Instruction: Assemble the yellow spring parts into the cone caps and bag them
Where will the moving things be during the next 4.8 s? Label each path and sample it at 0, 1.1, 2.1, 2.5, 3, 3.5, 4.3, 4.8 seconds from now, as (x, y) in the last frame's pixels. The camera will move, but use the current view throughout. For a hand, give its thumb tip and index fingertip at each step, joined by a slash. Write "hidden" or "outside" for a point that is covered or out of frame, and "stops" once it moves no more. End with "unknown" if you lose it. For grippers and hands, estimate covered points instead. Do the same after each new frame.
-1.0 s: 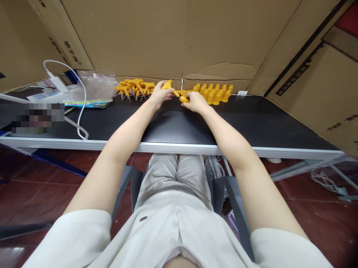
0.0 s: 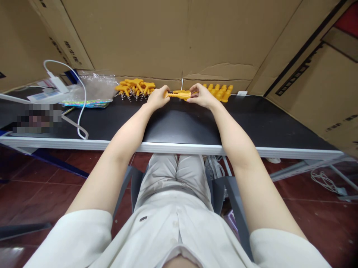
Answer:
yellow T-handle corkscrew: (173, 95) (174, 93) (174, 93) (174, 92) (174, 92) (179, 81) (183, 88) (185, 92)
yellow cone cap: (185, 95) (186, 94) (186, 94) (186, 94) (186, 94) (190, 79) (188, 93) (189, 96)
left hand: (167, 100)/(170, 92) (171, 97)/(171, 91) (171, 98)/(171, 91) (171, 98)/(171, 92) (171, 98)/(172, 89) (159, 96)/(160, 84) (152, 102)/(150, 92) (147, 94)/(145, 91)
right hand: (186, 102)/(186, 91) (185, 79)/(186, 97) (185, 80)/(187, 97) (184, 93)/(187, 94) (181, 88)/(186, 94) (176, 81)/(181, 75) (177, 99)/(176, 92) (207, 89)/(204, 84)

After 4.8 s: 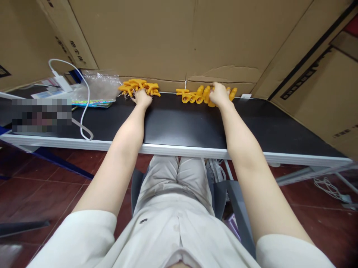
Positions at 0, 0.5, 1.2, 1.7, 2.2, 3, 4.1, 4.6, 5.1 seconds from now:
yellow T-handle corkscrew: (144, 91) (147, 79) (162, 96) (168, 94) (175, 98) (177, 99) (176, 97) stops
yellow cone cap: (213, 101) (212, 101) (205, 103) (202, 98) (197, 100) (190, 100) (189, 98) stops
left hand: (150, 95)/(148, 91) (154, 70)/(151, 82) (166, 102)/(165, 102) (168, 98)/(165, 93) (168, 102)/(170, 96) (172, 102)/(174, 97) (170, 103)/(172, 97) (170, 99)/(173, 93) (173, 100)/(173, 93)
right hand: (211, 91)/(208, 85) (214, 97)/(210, 94) (204, 103)/(205, 98) (202, 104)/(201, 97) (200, 105)/(196, 101) (189, 105)/(187, 100) (193, 104)/(189, 93) (188, 87)/(192, 98) (190, 82)/(190, 99)

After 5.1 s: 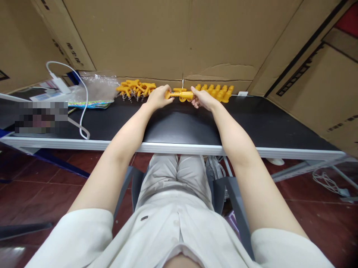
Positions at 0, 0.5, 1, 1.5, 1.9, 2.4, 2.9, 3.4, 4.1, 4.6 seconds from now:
yellow T-handle corkscrew: (174, 95) (173, 94) (173, 93) (173, 93) (174, 93) (174, 90) (176, 74) (176, 82) (171, 91) (172, 91)
yellow cone cap: (187, 95) (187, 94) (185, 94) (185, 94) (186, 95) (187, 87) (180, 86) (177, 91) (178, 95) (176, 96)
yellow T-handle corkscrew: hidden hidden hidden hidden hidden hidden (144, 89) (142, 89) (159, 98) (160, 98)
left hand: (170, 100)/(170, 93) (171, 99)/(170, 92) (173, 99)/(170, 91) (172, 100)/(170, 91) (172, 100)/(171, 90) (167, 99)/(171, 80) (152, 104)/(151, 93) (148, 90)/(149, 90) (160, 91)/(159, 91) (162, 99)/(160, 98)
right hand: (187, 81)/(188, 98) (185, 82)/(187, 98) (184, 93)/(188, 94) (183, 87)/(186, 95) (187, 85)/(186, 94) (188, 84)/(190, 83) (176, 89)/(172, 81) (179, 95)/(174, 86) (179, 101)/(176, 92) (173, 102)/(171, 94)

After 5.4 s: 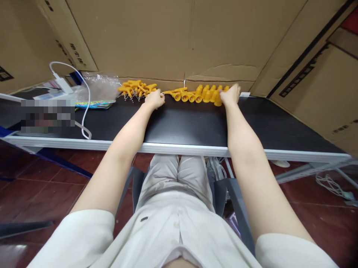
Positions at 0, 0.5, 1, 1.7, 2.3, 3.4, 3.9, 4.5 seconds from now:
yellow T-handle corkscrew: (160, 96) (157, 93) (171, 98) (174, 98) (173, 95) stops
yellow cone cap: (225, 97) (213, 101) (195, 100) (188, 99) (187, 96) stops
left hand: (162, 98)/(163, 97) (159, 98)/(162, 93) (164, 103)/(168, 97) (169, 102)/(172, 97) (168, 100)/(170, 95) (171, 100)/(171, 93) stops
right hand: (219, 92)/(227, 88) (209, 104)/(211, 99) (200, 103)/(196, 99) (188, 103)/(185, 96) (188, 103)/(189, 92) (187, 86)/(189, 97) (187, 86)/(191, 96) (185, 92)/(190, 95)

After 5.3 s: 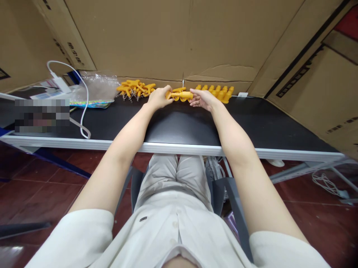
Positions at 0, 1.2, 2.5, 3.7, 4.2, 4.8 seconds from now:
yellow T-handle corkscrew: (173, 95) (166, 88) stops
yellow cone cap: (187, 95) (173, 91) (171, 95) stops
yellow T-handle corkscrew: hidden hidden (146, 93) (155, 94) (156, 93) (160, 95)
left hand: (171, 101)/(171, 93) (160, 102)/(156, 95) (155, 96)/(154, 94) (156, 84)/(156, 87) (159, 87)/(157, 96) (158, 99)/(157, 101)
right hand: (188, 89)/(190, 95) (172, 94)/(167, 87) (168, 100)/(168, 92) (212, 80)/(209, 75) (218, 92)/(220, 84) (215, 97)/(215, 92)

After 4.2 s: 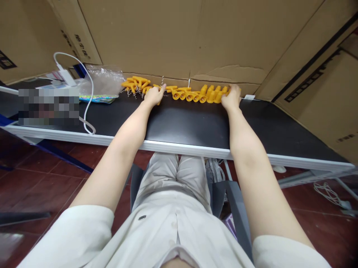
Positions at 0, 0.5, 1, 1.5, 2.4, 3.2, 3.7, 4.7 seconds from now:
yellow T-handle corkscrew: (161, 91) (164, 93) (162, 82) (171, 88) (177, 94) stops
yellow cone cap: (225, 95) (222, 97) (216, 100) (213, 97) (199, 98) (194, 96) (194, 96) (192, 95)
left hand: (165, 84)/(162, 94) (163, 97)/(162, 99) (160, 88)/(160, 87) (167, 94)/(171, 84) (172, 97)/(175, 91) (176, 97)/(178, 93) (175, 98)/(178, 93) (172, 99)/(175, 93)
right hand: (225, 93)/(226, 85) (221, 98)/(221, 93) (216, 97)/(219, 91) (211, 101)/(213, 94) (205, 103)/(200, 97) (197, 101)/(193, 95) (193, 101)/(191, 94) (193, 98)/(195, 93)

